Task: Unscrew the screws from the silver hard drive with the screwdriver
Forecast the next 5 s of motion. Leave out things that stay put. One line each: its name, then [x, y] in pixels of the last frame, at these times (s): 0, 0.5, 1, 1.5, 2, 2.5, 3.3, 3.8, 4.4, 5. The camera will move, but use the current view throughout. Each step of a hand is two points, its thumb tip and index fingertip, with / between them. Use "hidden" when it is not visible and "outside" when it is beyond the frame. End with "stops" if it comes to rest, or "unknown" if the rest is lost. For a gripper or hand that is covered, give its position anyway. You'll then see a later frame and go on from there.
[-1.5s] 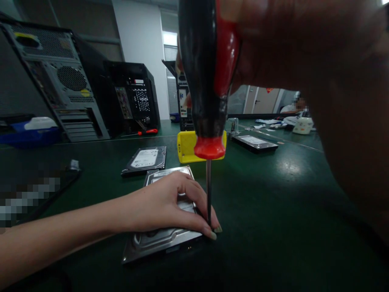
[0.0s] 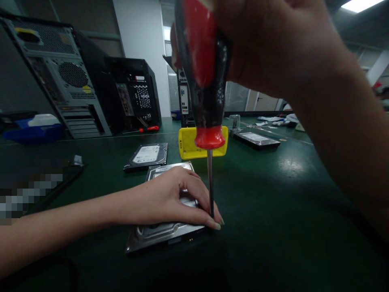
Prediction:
red and black screwdriver: [207, 91] [210, 91] [208, 91] [197, 117] [215, 90] [216, 81] [205, 86] stops
left hand: [217, 229]/[224, 230] [218, 230]/[223, 232] [218, 230]/[223, 229] [215, 230]/[221, 226] [211, 227]/[219, 226] [194, 190]/[207, 186] [191, 182]/[199, 186] [193, 179]/[200, 184] [194, 179]/[201, 184] [194, 180]/[203, 182]

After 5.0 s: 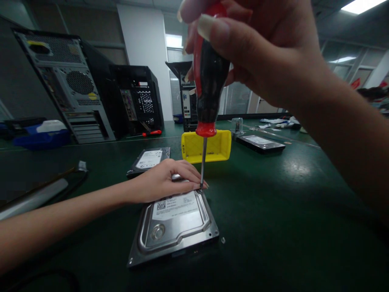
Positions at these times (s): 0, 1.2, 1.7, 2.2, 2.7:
red and black screwdriver: [208, 93] [208, 95] [203, 98] stops
left hand: [198, 188]/[208, 189] [197, 186]/[208, 190] [207, 192]/[206, 190] stops
right hand: [250, 22]/[231, 63] [303, 9]/[293, 16] [246, 33]/[189, 42] [220, 36]/[203, 74] [256, 15]/[208, 67]

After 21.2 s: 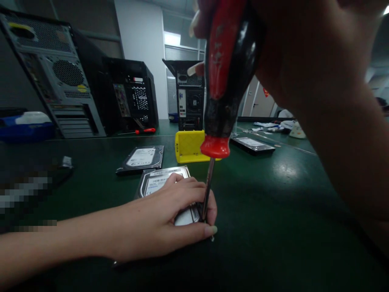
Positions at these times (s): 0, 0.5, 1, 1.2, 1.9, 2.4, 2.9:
red and black screwdriver: [223, 101] [231, 95] [240, 79] [235, 93] [207, 124] [208, 111] [212, 102]
left hand: [213, 232]/[211, 227] [213, 231]/[209, 228] [209, 215]/[207, 211] [196, 186]/[202, 179] [193, 183]/[189, 185] [194, 188]/[195, 189] [195, 186]/[195, 192]

